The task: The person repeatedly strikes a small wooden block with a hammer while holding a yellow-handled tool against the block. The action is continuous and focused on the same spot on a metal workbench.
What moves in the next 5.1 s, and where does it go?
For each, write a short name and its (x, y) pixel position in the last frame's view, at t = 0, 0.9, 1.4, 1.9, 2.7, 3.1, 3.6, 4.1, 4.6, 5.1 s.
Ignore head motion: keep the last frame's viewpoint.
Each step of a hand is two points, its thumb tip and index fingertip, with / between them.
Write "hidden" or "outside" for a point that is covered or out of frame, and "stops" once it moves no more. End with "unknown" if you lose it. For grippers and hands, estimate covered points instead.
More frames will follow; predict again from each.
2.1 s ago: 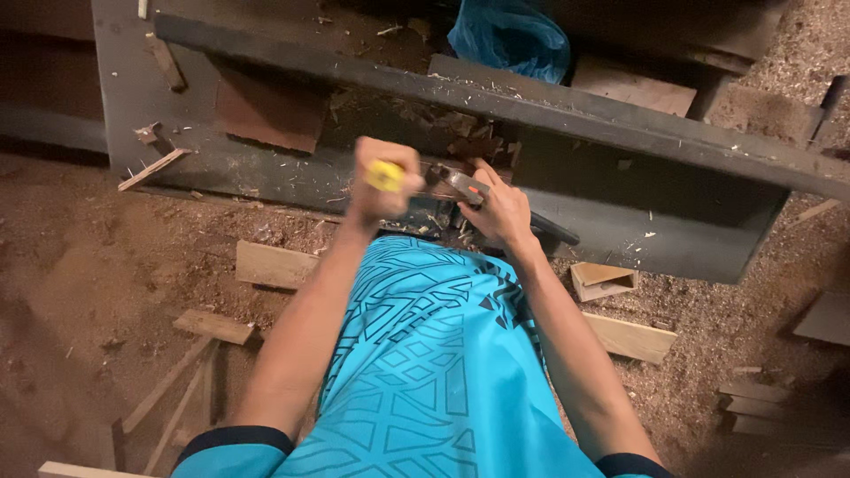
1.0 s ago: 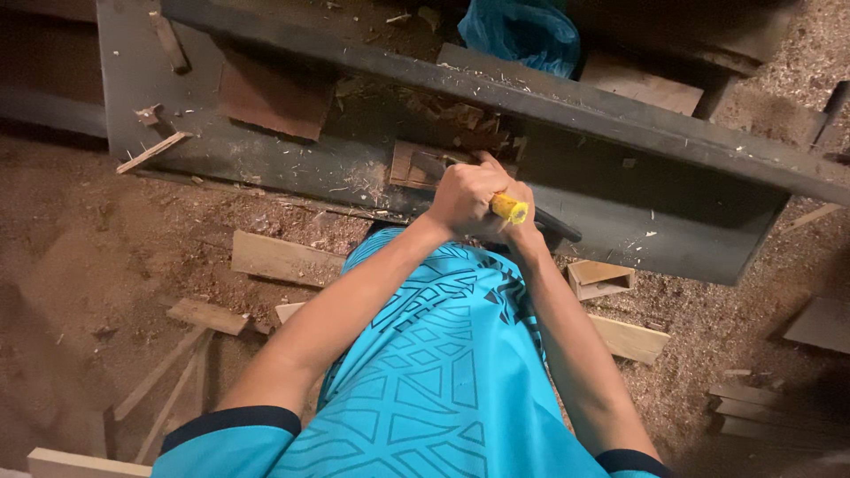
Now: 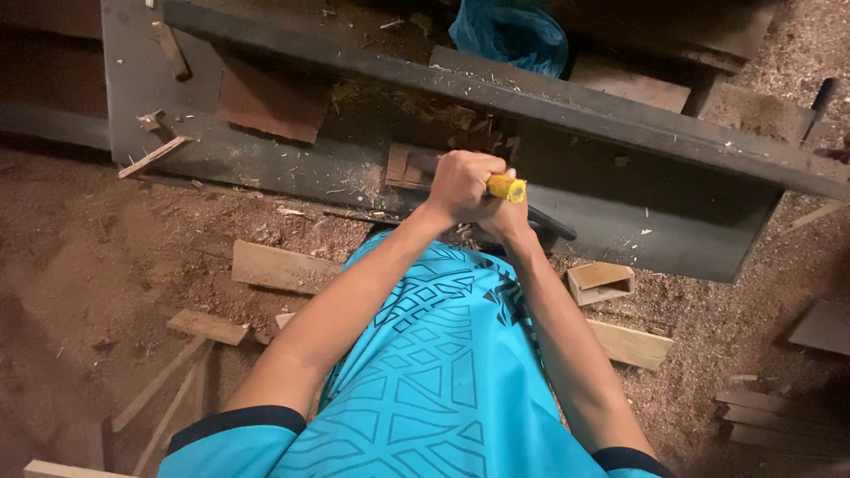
yellow-handled chisel: (497, 186) (477, 176) (476, 177) (477, 171) (464, 178) (458, 169) (465, 163) (471, 158) stops
claw hammer: (541, 219) (576, 189) (555, 220) (662, 235) (596, 223) (586, 211) (666, 217) (642, 190) (629, 213) (706, 217)
left hand: (512, 178)/(495, 181) (489, 181)/(470, 178) (495, 180)/(472, 181) (492, 185)/(471, 177) (477, 170)/(458, 170) (472, 166)/(453, 164) (475, 168)/(457, 164) (484, 161)/(467, 163) (490, 154)/(472, 160) (487, 164)/(467, 166)
right hand: (473, 193)/(481, 185) (556, 191)/(547, 198) (557, 235)/(551, 234) (608, 245)/(593, 252) (573, 227)/(563, 217) (571, 211)/(563, 215) (610, 219)/(602, 215) (617, 204)/(604, 219) (605, 215)/(595, 218) (622, 214)/(608, 212)

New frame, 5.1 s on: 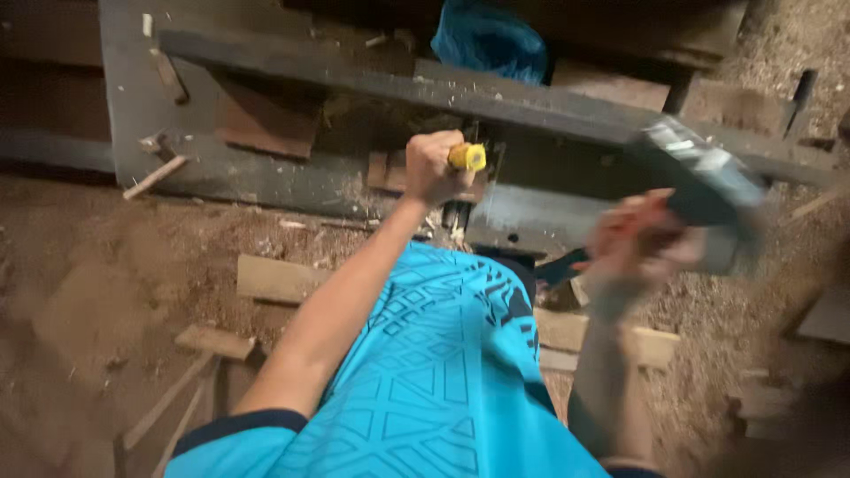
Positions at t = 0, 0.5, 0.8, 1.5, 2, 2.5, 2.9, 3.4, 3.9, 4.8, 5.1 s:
yellow-handled chisel: (461, 157) (460, 157) (462, 163) (344, 124) (302, 159) (358, 162) (355, 155) (388, 159) (387, 152) (369, 148) (474, 197)
claw hammer: (684, 203) (524, 201) (584, 190) (488, 191) (476, 183) (492, 176) stops
small wooden block: (396, 174) (396, 174) (396, 174) (396, 174) (415, 164) (431, 162) (432, 164) (440, 168) (441, 169) (437, 169) (416, 170)
left hand: (474, 164)/(454, 167) (470, 157)/(454, 160) (471, 156)/(453, 161) (361, 115)/(360, 142) (330, 138)/(329, 161) (396, 158)/(384, 175) (393, 150)/(386, 165) (419, 153)/(405, 165) (417, 150)/(406, 162) (406, 147)/(396, 163) (490, 190)/(473, 191)
right hand: (603, 205)/(591, 204) (529, 216)/(531, 215) (557, 202)/(546, 203) (454, 207)/(474, 168) (467, 198)/(474, 164) (478, 197)/(489, 169) (477, 198)/(489, 175) (476, 197)/(486, 173) (475, 198)/(485, 169) (476, 196)/(488, 179) (482, 195)/(493, 181)

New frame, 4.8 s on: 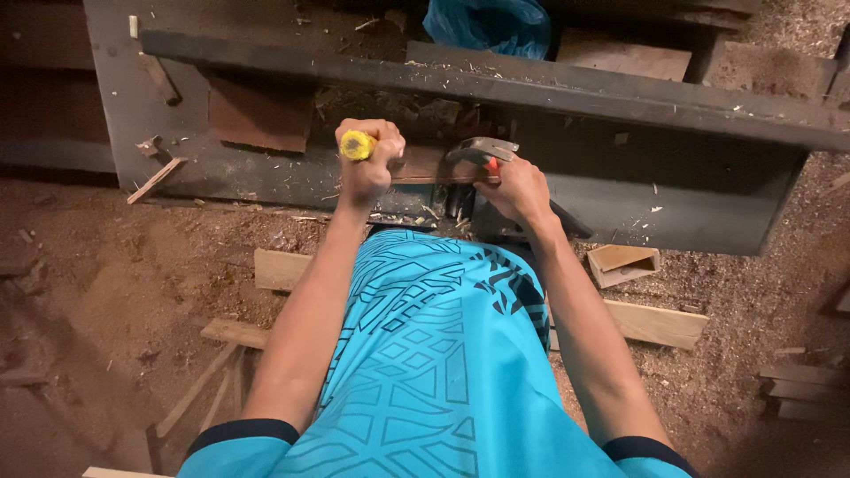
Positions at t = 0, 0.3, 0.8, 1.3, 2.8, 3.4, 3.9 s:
yellow-handled chisel: (357, 146) (471, 191) (499, 182) (504, 166) (475, 164) (473, 170) (465, 172)
claw hammer: (491, 165) (494, 162) (502, 154) (513, 150) (673, 211) (550, 209) (611, 210)
small wooden block: (429, 165) (410, 165) (413, 171) (414, 171) (389, 202) stops
left hand: (395, 143)/(387, 160) (487, 183)/(470, 185) (507, 181)/(494, 175) (513, 171)/(499, 165) (496, 169)/(466, 174) (485, 164)/(463, 165) (479, 171)/(456, 166)
right hand: (479, 187)/(491, 169) (486, 185)/(498, 170) (497, 186)/(497, 173) (492, 186)/(496, 166) (629, 226)/(620, 223) (565, 214)/(559, 216) (583, 213)/(577, 212)

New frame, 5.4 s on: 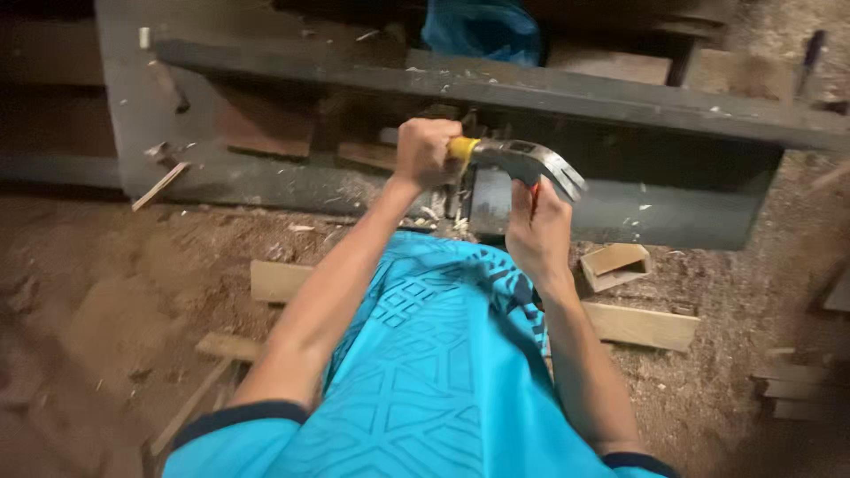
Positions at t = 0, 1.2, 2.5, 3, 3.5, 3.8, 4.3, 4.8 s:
yellow-handled chisel: (458, 147) (298, 156) (344, 146) (345, 144) (344, 145) (359, 148) (488, 204) (492, 197)
claw hammer: (531, 179) (480, 175) (480, 175) (477, 172) (478, 174) (478, 173) (482, 167) (482, 163)
small wooden block: (376, 154) (415, 158) (423, 161) (422, 160) (424, 162) (426, 164) (416, 167) (414, 167)
left hand: (472, 157)/(454, 153) (337, 145)/(335, 151) (379, 144)/(376, 152) (385, 148)/(379, 156) (380, 143)/(374, 153) (397, 148)/(390, 162) (493, 203)/(485, 196) (496, 199)/(487, 190)
right hand: (529, 194)/(523, 196) (469, 191)/(471, 164) (470, 189)/(473, 163) (469, 189)/(470, 159) (468, 188)/(473, 164) (469, 191)/(474, 165) (481, 177)/(480, 165) (479, 181)/(484, 167)

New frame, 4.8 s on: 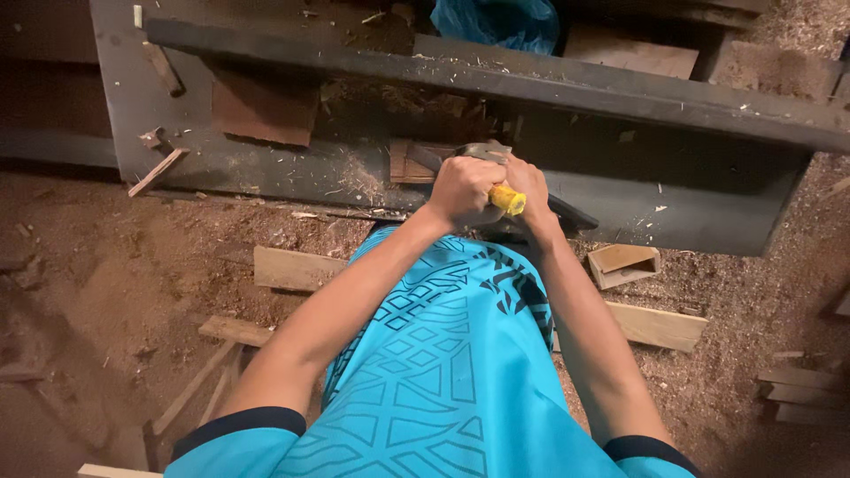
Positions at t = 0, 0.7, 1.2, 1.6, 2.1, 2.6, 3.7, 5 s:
yellow-handled chisel: (501, 197) (502, 198) (495, 191) (487, 180) (481, 168) (480, 181) (478, 182) (482, 190)
claw hammer: (491, 155) (493, 156) (509, 166) (649, 173) (674, 222) (571, 215) (611, 215) (602, 224)
small wooden block: (420, 163) (419, 160) (420, 191) stops
left hand: (505, 199)/(496, 190) (507, 197)/(495, 190) (502, 192)/(489, 186) (498, 182)/(482, 180) (492, 183)/(476, 179) stops
right hand: (487, 174)/(493, 160) (486, 176)/(491, 160) (500, 177)/(505, 149) (626, 185)/(622, 174) (620, 239)/(605, 237) (574, 219)/(565, 226) (590, 219)/(581, 232) (581, 223)/(574, 238)

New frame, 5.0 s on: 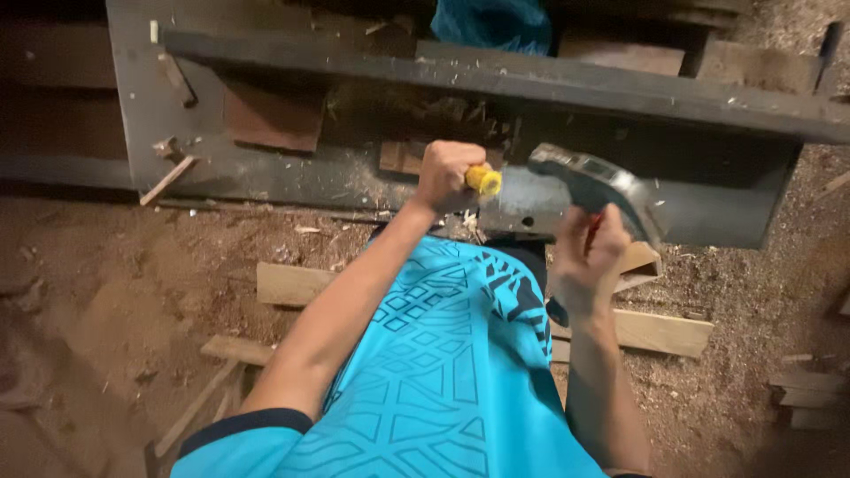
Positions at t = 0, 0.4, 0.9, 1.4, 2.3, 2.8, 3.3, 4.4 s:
yellow-handled chisel: (477, 178) (482, 177) (476, 170) (465, 165) (360, 164) (388, 154) (370, 158) (383, 125)
claw hammer: (594, 203) (594, 201) (617, 230) (541, 202) (485, 158) (549, 160) (541, 165) (514, 159)
small wooden block: (409, 159) (409, 159) (409, 159) (409, 159) (445, 153) (499, 148) (495, 148) (456, 135)
left hand: (486, 175)/(470, 170) (487, 178)/(472, 174) (486, 177)/(470, 171) (473, 166)/(457, 165) (369, 149)/(352, 168) (399, 140)/(382, 156) (401, 137)/(392, 153) (417, 117)/(411, 132)
right hand: (573, 202)/(567, 219) (576, 206)/(568, 222) (571, 228)/(559, 239) (534, 212)/(529, 219) (480, 177)/(491, 151) (532, 173)/(543, 146) (530, 164)/(534, 154) (507, 171)/(504, 154)

